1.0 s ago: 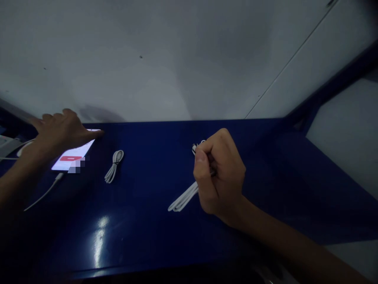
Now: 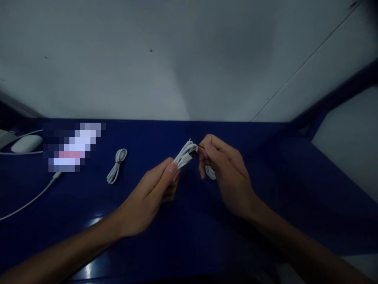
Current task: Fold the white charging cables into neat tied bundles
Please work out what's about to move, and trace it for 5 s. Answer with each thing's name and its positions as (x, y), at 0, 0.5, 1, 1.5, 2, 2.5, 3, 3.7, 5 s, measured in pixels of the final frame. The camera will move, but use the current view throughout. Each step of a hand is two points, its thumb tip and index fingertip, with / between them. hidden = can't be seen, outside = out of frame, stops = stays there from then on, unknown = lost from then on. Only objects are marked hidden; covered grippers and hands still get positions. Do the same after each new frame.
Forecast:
white charging cable: (176, 163) (171, 160) (163, 156) (172, 161) (173, 162) (169, 160) (171, 162) (175, 167) (176, 163)
black twist tie: (200, 147) (184, 150) (165, 154) (172, 163) (172, 164) (173, 164) (174, 165) hidden (176, 160)
left hand: (178, 164)/(174, 185) (173, 161)/(166, 181) (165, 149)/(162, 176) (170, 157)/(166, 181) (173, 162)/(175, 182) (169, 160)/(166, 181) (168, 159)/(168, 188) (173, 170)/(188, 160) (172, 164)/(181, 152)
right hand: (203, 141)/(203, 163) (190, 151)/(197, 173) (181, 161)/(188, 180) (173, 168)/(172, 164) (170, 170)/(176, 176) (171, 166)/(169, 175) (181, 166)/(177, 179) (182, 160)/(187, 169) (179, 163)/(186, 174)

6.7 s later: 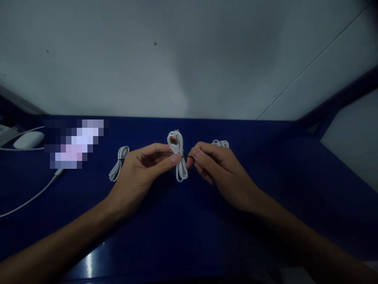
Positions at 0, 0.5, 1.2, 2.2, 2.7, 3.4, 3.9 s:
left hand: (182, 159)/(181, 153) (182, 161)/(181, 152) (180, 160)/(183, 149) (181, 159)/(176, 151) (181, 162)/(181, 148) (183, 161)/(185, 142) (179, 159)/(183, 147)
right hand: (191, 148)/(190, 171) (187, 156)/(187, 171) (189, 160)/(187, 166) (186, 157)/(188, 160) (183, 160)/(190, 156) (181, 163)/(191, 154) (180, 162)/(184, 157)

